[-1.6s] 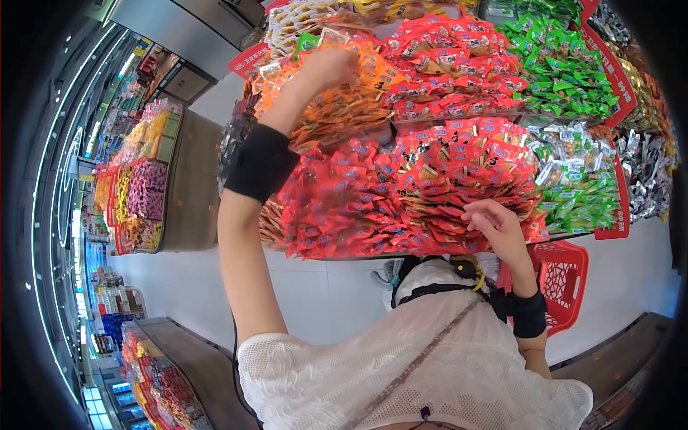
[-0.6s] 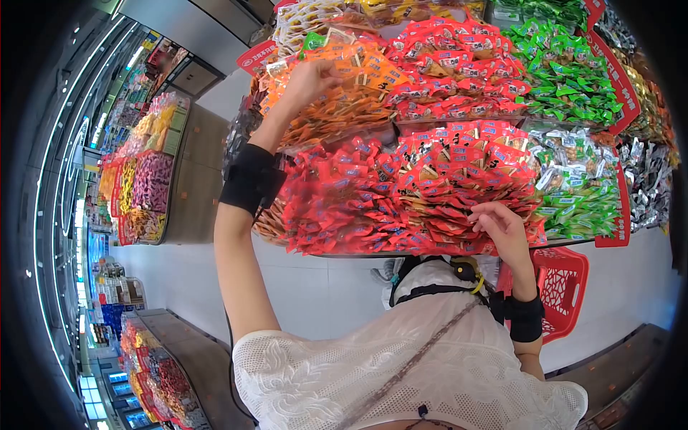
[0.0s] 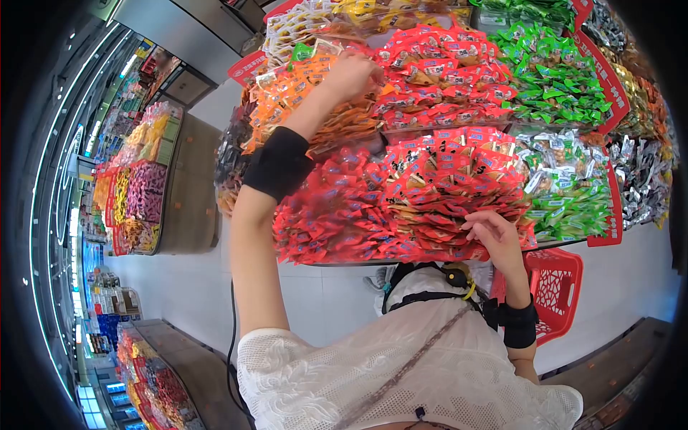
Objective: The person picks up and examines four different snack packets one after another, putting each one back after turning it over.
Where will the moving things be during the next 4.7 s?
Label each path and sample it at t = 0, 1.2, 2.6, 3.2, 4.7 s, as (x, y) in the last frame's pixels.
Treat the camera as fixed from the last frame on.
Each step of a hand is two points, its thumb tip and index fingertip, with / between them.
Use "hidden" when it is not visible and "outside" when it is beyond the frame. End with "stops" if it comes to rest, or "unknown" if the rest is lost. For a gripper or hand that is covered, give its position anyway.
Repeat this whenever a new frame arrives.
left hand: (377, 86)/(376, 81) (380, 88)/(377, 81) (356, 81)/(353, 79) (361, 172)/(355, 165) (393, 216)/(390, 199)

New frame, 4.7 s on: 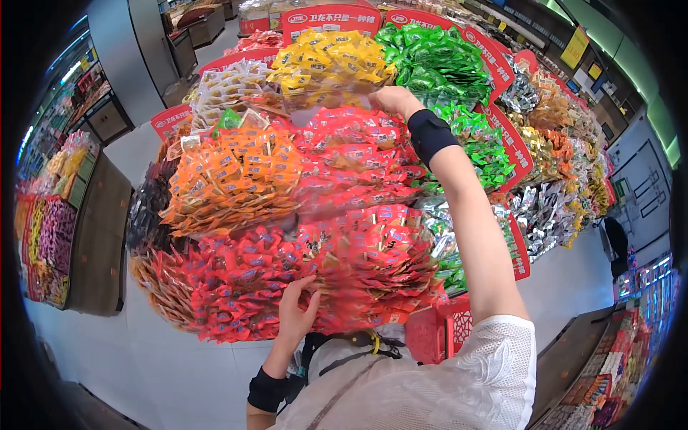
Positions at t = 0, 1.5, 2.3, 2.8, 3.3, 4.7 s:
red snack packet with clear window: hidden (310, 291) (290, 312) (291, 317) (292, 320) (302, 306)
left hand: (316, 295)/(312, 279) (282, 281)/(282, 277) (269, 291)/(274, 291) (275, 293)/(278, 295) (276, 296)/(280, 299) (285, 303)/(277, 301)
right hand: (381, 105)/(374, 102) (322, 300)/(320, 291) (306, 321)/(301, 319) (307, 329)/(300, 326) (308, 334)/(301, 330) (324, 316)/(325, 310)

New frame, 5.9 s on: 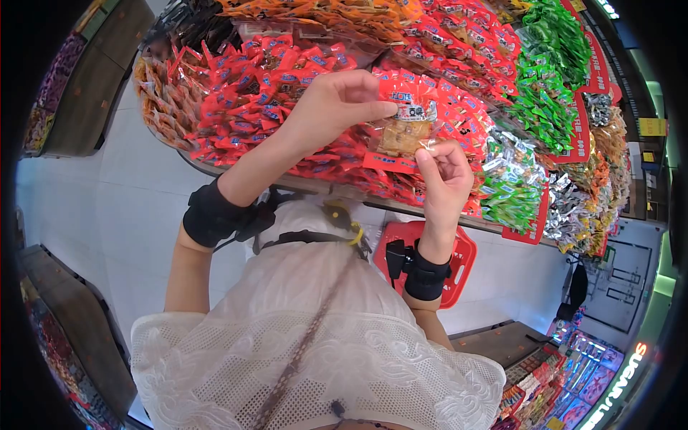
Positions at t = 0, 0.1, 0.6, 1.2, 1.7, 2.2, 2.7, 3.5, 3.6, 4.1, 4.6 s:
left hand: (392, 110)/(384, 104) (388, 107)/(382, 103) (390, 106)/(384, 105) (397, 106)/(391, 106) (394, 105)/(390, 105) (393, 105)/(387, 104) (390, 104)/(382, 103) (388, 99)/(381, 98) stops

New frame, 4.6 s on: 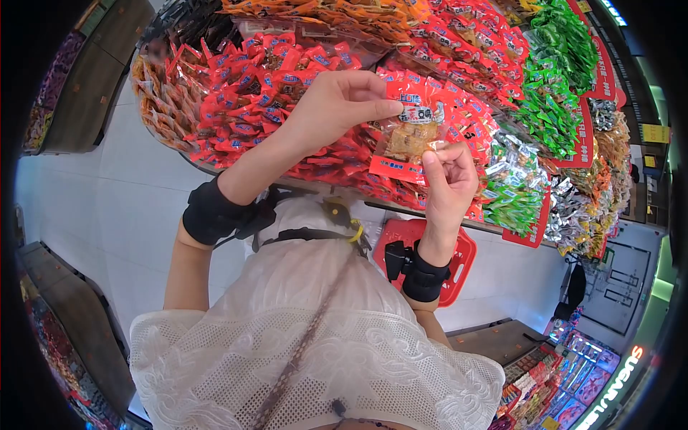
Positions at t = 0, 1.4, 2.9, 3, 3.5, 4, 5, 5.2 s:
red snack packet with clear window: (410, 133) (407, 135) (406, 156) (411, 158) (554, 91) (535, 74) (517, 60) (514, 59)
right hand: (426, 153)/(439, 158) (440, 126)/(436, 116) (423, 156)/(422, 143) (430, 155)/(430, 144) (562, 97)/(564, 92) (542, 77)/(544, 71) (520, 61)/(521, 58) (518, 61)/(517, 58)

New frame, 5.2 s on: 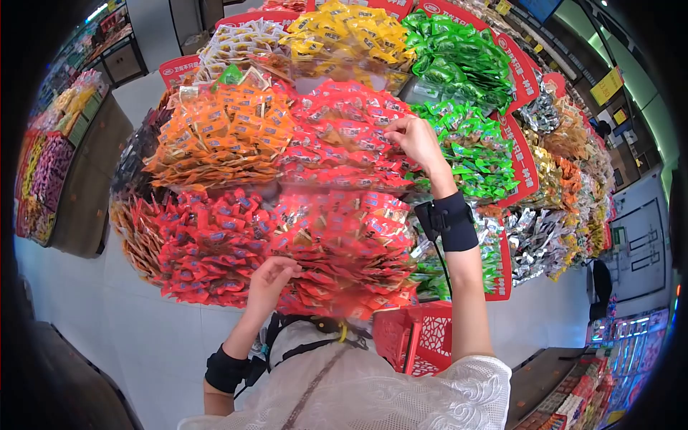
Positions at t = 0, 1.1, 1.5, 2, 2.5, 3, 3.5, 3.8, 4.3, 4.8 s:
left hand: (289, 269)/(294, 262) (324, 133)/(324, 124) (337, 141)/(333, 139) (339, 144)/(338, 137) (328, 269)/(328, 253) (319, 269)/(319, 252) (311, 268)/(311, 251) (308, 269)/(307, 252) (302, 270)/(302, 253) (299, 272)/(299, 256)
right hand: (389, 135)/(390, 131) (388, 268)/(388, 256) unknown

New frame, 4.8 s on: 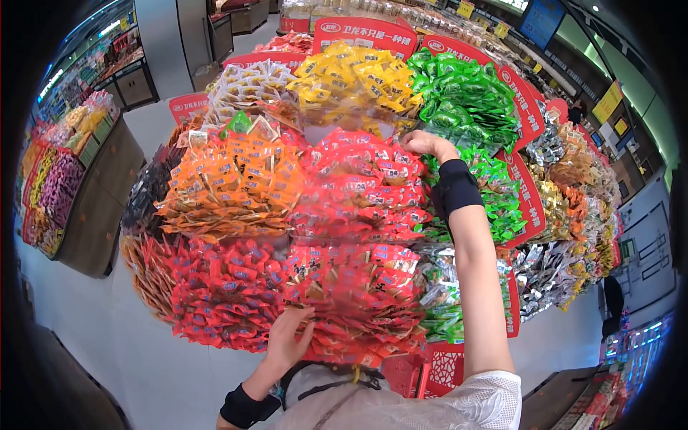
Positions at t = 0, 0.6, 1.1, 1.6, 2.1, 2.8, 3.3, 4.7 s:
yellow snack packet with clear window: hidden (428, 140) (357, 275) (328, 310) (291, 310) (275, 330) (277, 322) (277, 329)
left hand: (311, 325)/(311, 311) (322, 331)/(322, 319) (334, 320)/(325, 291) (307, 321)/(306, 309) (281, 325)/(279, 314) (265, 322)/(268, 316) (265, 313)/(267, 312) (273, 320)/(276, 316)
right hand: (399, 149)/(403, 151) (435, 138)/(431, 139) (377, 285)/(374, 271) (330, 315)/(330, 302) (304, 311)/(308, 307) (284, 322)/(286, 320) (291, 312)/(294, 315) (286, 315)/(289, 314)

